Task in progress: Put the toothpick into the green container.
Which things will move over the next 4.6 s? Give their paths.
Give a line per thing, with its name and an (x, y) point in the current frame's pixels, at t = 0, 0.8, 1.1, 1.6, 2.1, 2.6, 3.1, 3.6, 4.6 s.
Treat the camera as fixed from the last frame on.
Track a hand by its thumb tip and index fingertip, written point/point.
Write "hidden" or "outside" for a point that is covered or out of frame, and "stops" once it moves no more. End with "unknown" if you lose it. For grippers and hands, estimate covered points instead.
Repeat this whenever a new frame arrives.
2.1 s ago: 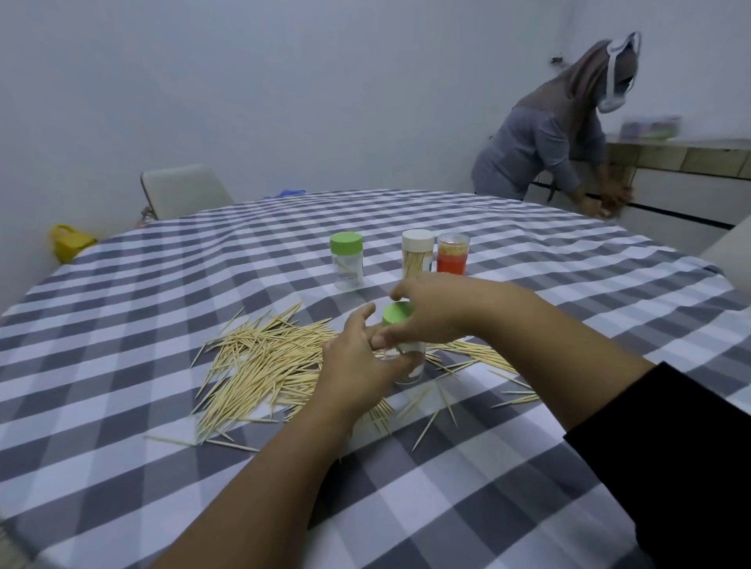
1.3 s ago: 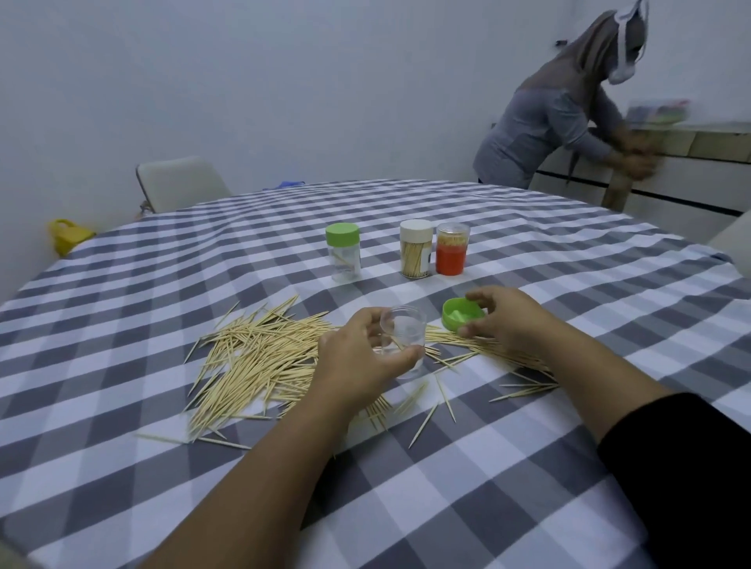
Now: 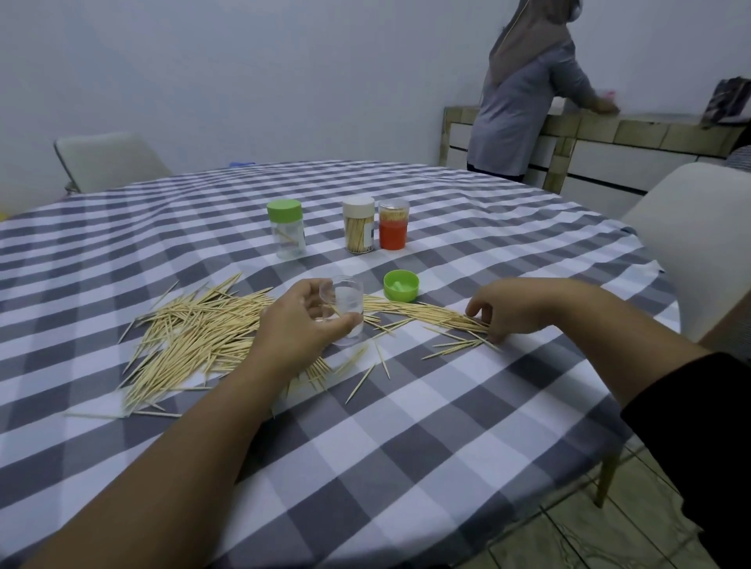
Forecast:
bunch of wooden toothpicks: hidden hidden hidden hidden hidden (402, 306) (397, 305) (382, 238) (352, 264)
right hand: (486, 336)/(463, 312) (447, 353)/(436, 312) (433, 332)/(414, 297) (423, 310)/(419, 305) (412, 311)/(413, 305) (422, 304)/(418, 304) (422, 299)/(414, 295) (377, 236)/(364, 237) (346, 256)/(334, 252)

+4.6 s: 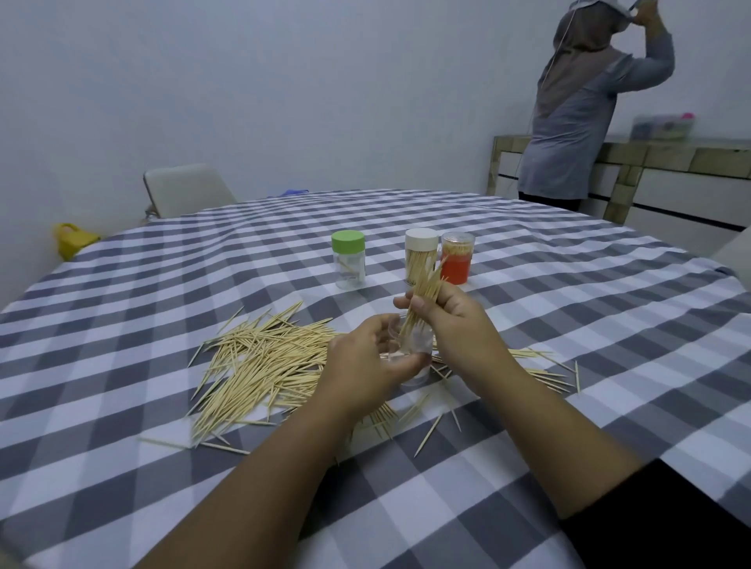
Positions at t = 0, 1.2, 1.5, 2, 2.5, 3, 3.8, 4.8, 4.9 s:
clear plastic toothpick jar: (411, 350) (411, 347) (411, 346) (411, 344) (408, 347) (392, 346) stops
left hand: (435, 359)/(406, 319) (429, 358)/(400, 315) (429, 357)/(401, 313) (428, 356)/(401, 314) (424, 358)/(398, 315) (413, 351)/(379, 315) (410, 345)/(377, 312) stops
right hand: (415, 293)/(402, 288) (536, 340)/(506, 327) (568, 373)/(536, 342) (525, 352)/(516, 362) (531, 358)/(512, 371) (454, 348)/(440, 338) (414, 351)/(404, 330) (441, 348)/(432, 329) (444, 335)/(434, 319)

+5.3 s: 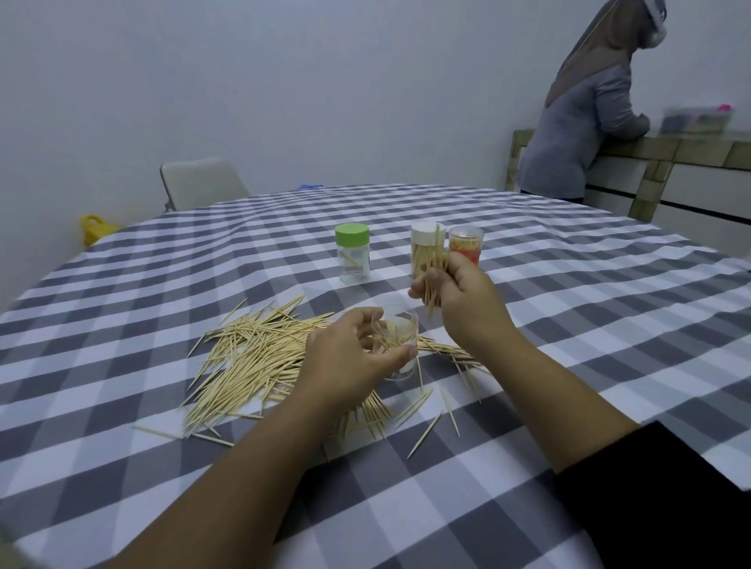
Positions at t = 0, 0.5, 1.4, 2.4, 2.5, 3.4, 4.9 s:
bunch of wooden toothpicks: (434, 272) (415, 273) hidden hidden hidden hidden hidden
bunch of wooden toothpicks: hidden hidden hidden hidden (374, 334) (350, 264) hidden
left hand: (419, 350)/(383, 309) (427, 350)/(389, 306) (353, 337)/(349, 294) (376, 335)/(380, 321) (371, 316)/(378, 308) (350, 252)/(351, 233) (346, 340)/(347, 307)
right hand: (431, 263)/(417, 269) (409, 266)/(396, 269) (369, 325)/(366, 284) (390, 344)/(383, 276) (385, 342)/(386, 270) (372, 343)/(390, 257) (386, 336)/(389, 268)

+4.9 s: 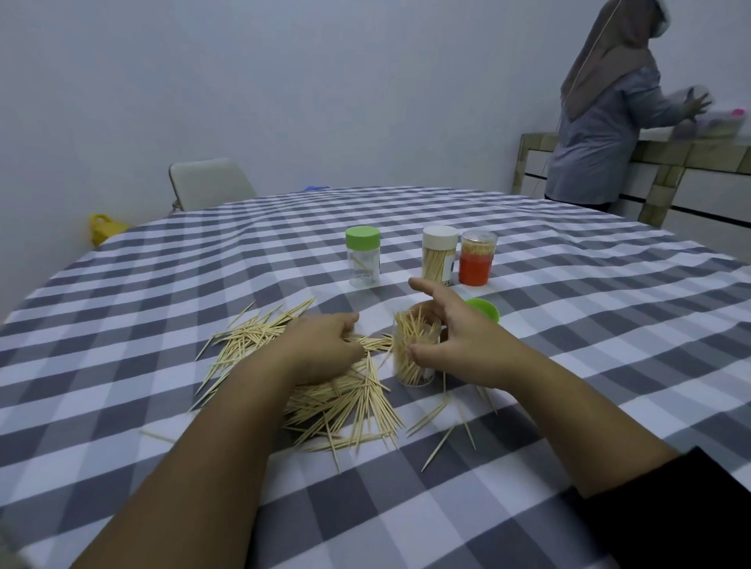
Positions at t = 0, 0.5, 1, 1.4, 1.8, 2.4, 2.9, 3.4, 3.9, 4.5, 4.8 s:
bunch of wooden toothpicks: hidden hidden (377, 324) (375, 290) (359, 266) (385, 274) (384, 274) (383, 274) (408, 313) hidden hidden
left hand: (357, 345)/(357, 310) (354, 334)/(361, 336) (354, 324)/(373, 299) (367, 293)/(373, 276) (364, 269)/(367, 245) (388, 272)/(396, 255) (387, 270)/(391, 252) (390, 270)/(392, 252) (418, 313)/(427, 294) (380, 262)/(403, 273) (390, 336)/(420, 324)
right hand: (400, 343)/(402, 272) (402, 345)/(400, 274) (401, 346)/(399, 275) (400, 347)/(400, 273) (402, 344)/(400, 273) (397, 346)/(402, 268) (394, 345)/(399, 270) (392, 346)/(397, 270) (397, 348)/(404, 264) (376, 331)/(386, 260) (401, 309)/(387, 294)

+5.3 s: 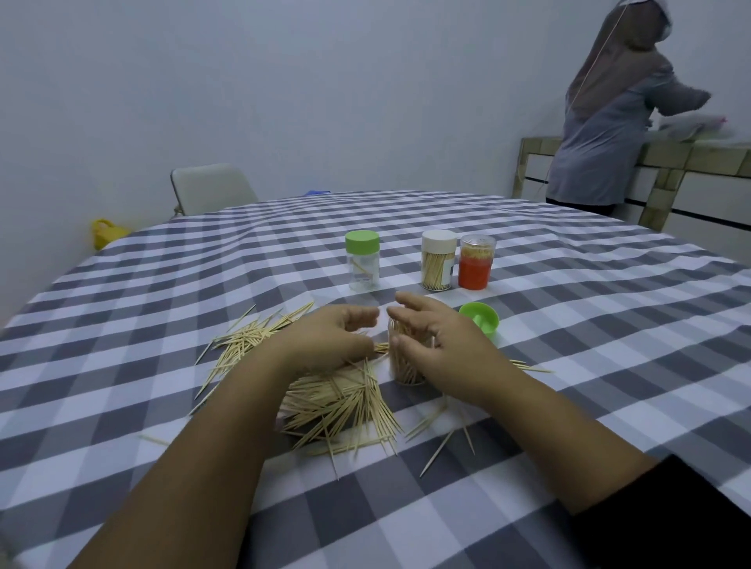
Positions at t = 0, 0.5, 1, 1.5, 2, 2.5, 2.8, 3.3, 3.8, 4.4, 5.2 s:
clear plastic toothpick jar: (408, 353) (409, 351) (410, 351) (409, 350) (409, 351) (409, 350) (401, 354) (392, 358) (402, 351) (406, 350) (409, 346)
bunch of wooden toothpicks: hidden hidden hidden hidden (358, 319) (354, 293) (353, 269) (377, 289) (395, 300) (405, 312) hidden
left hand: (379, 350)/(389, 313) (330, 347)/(357, 324) (335, 368)/(350, 329) (324, 346)/(347, 326) (348, 322)/(351, 307) (363, 283)/(367, 265) (350, 255)/(357, 240) (376, 269)/(383, 255) (402, 292)/(412, 283) (409, 297)/(422, 290) (410, 301)/(396, 271)
right hand: (391, 332)/(381, 299) (397, 354)/(393, 277) (400, 354)/(395, 277) (397, 354)/(394, 278) (398, 354)/(395, 277) (398, 355)/(395, 279) (387, 358)/(396, 270) (375, 366)/(396, 264) (388, 355)/(412, 257) (394, 353)/(417, 256) (379, 344)/(410, 262)

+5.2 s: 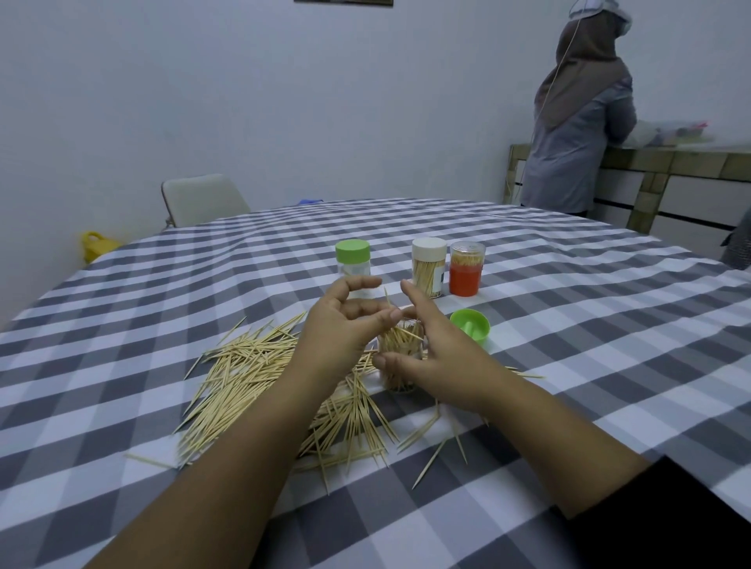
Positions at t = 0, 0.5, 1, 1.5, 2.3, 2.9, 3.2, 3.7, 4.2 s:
clear plastic toothpick jar: (400, 355) (400, 357) (400, 352) (401, 354) (400, 372) (398, 364) stops
left hand: (400, 310)/(385, 280) (400, 316)/(408, 316) (406, 347)/(405, 294) (420, 355)/(407, 302) (397, 358)/(378, 282) (368, 377)/(348, 357) (389, 394)/(329, 339) (351, 385)/(361, 350) (320, 370)/(337, 339)
right hand: (369, 354)/(400, 271) (394, 328)/(400, 326) (413, 304)/(408, 308) (431, 313)/(410, 308) (385, 335)/(370, 308) (370, 375)/(385, 295) (392, 377)/(386, 297) stops

